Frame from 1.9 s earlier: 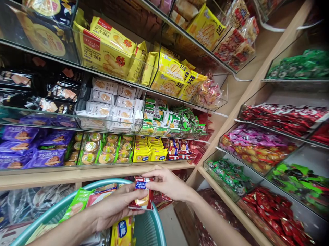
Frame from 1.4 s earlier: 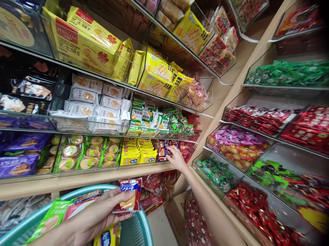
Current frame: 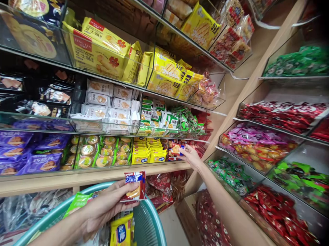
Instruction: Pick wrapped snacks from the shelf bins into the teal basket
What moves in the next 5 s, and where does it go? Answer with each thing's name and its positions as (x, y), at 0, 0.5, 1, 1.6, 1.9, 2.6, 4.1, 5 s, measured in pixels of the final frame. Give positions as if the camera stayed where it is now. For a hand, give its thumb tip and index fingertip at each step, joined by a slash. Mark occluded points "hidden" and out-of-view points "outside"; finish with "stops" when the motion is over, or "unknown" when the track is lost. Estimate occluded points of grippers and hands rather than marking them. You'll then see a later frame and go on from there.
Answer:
stack of red and blue cookie packets: (134, 187) (133, 196) (128, 201) (134, 207) (134, 232) outside outside outside
red and blue cookie packet: (177, 150) (143, 188) (137, 193) (136, 205) (135, 229) hidden hidden hidden
left hand: (140, 182)/(141, 180) (141, 184)/(145, 185) (131, 178)/(145, 186) (139, 198)/(145, 198) (143, 223)/(151, 216) outside outside outside
right hand: (179, 148)/(180, 148) (142, 182)/(141, 171) (134, 188)/(134, 178) (152, 185)/(148, 174) (148, 205)/(153, 182) outside outside outside

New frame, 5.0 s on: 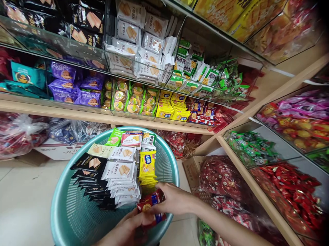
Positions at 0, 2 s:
right hand: (150, 216)/(151, 196) (150, 203)/(142, 191)

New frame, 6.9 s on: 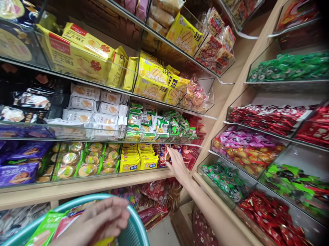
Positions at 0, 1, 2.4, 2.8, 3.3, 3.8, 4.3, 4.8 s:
red and blue cookie packet: hidden (129, 180) (124, 183) (126, 194) (132, 213) (135, 217) (134, 216) (134, 199)
red and blue cookie packet: hidden hidden hidden hidden hidden hidden (180, 152) (171, 163)
left hand: (123, 207)/(128, 206) (125, 180)/(127, 170) (110, 192)/(106, 200) (112, 203)/(111, 211) (140, 207)/(142, 198) (142, 206)/(142, 209) (145, 210)/(144, 208) (134, 181)/(147, 186)
right hand: (168, 161)/(168, 147) (142, 174)/(136, 176) (144, 169)/(140, 173) (144, 176)/(142, 180) (142, 185)/(140, 189) (180, 155)/(180, 153) (185, 148)/(185, 150) (179, 153)/(178, 153)

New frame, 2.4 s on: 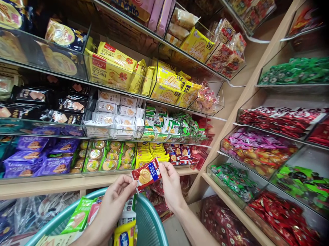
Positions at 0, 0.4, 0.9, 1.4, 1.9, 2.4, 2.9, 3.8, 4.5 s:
red and blue cookie packet: (147, 175) (148, 184) (155, 200) (158, 203) (157, 202) (155, 189) (150, 194) hidden hidden
red and blue cookie packet: hidden hidden hidden hidden (190, 152) (184, 160) (156, 190) (152, 192) hidden
red and blue cookie packet: hidden hidden hidden hidden hidden hidden hidden (172, 176) (154, 193)
left hand: (138, 181)/(133, 187) (139, 190)/(137, 198) (163, 194)/(161, 189) (164, 194)/(161, 198) (167, 197)/(164, 197) (155, 174)/(164, 179) (151, 172)/(163, 177) (150, 174)/(162, 180) (155, 179)/(160, 181)
right hand: (162, 164)/(158, 167) (163, 170)/(160, 174) (161, 178)/(159, 181) (190, 154)/(190, 152) (195, 148)/(195, 149) (191, 151)/(191, 152) (162, 173)/(163, 174) (179, 161)/(179, 162) (161, 174)/(162, 174)

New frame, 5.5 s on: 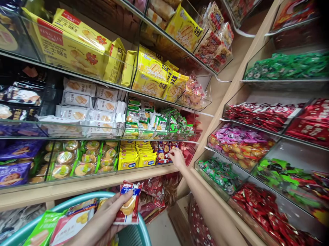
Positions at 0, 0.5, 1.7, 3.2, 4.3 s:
red and blue cookie packet: (129, 203) (129, 204) (126, 225) hidden hidden
red and blue cookie packet: hidden (174, 150) (133, 203) (119, 203) (118, 218)
left hand: (137, 193)/(136, 194) (137, 193)/(135, 193) (121, 192)/(140, 196) (119, 195)/(129, 191) (126, 204)/(132, 198)
right hand: (168, 153)/(169, 153) (178, 144)/(178, 146) (117, 193)/(115, 196) (114, 228)/(113, 174) outside/(113, 181)

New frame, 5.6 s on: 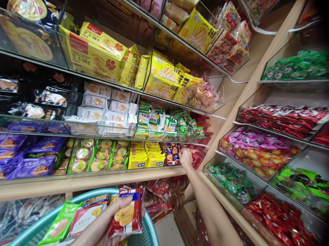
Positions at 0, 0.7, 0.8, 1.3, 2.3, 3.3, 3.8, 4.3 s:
red and blue cookie packet: hidden hidden hidden (190, 151) (118, 206) outside outside outside
left hand: (133, 197)/(136, 194) (132, 199)/(135, 200) (133, 199)/(136, 200) (135, 198)/(139, 201) (117, 191)/(132, 192) unknown
right hand: (180, 151)/(182, 151) (179, 150)/(181, 149) (179, 149)/(181, 149) (193, 148)/(194, 150) (122, 228)/(117, 223) unknown

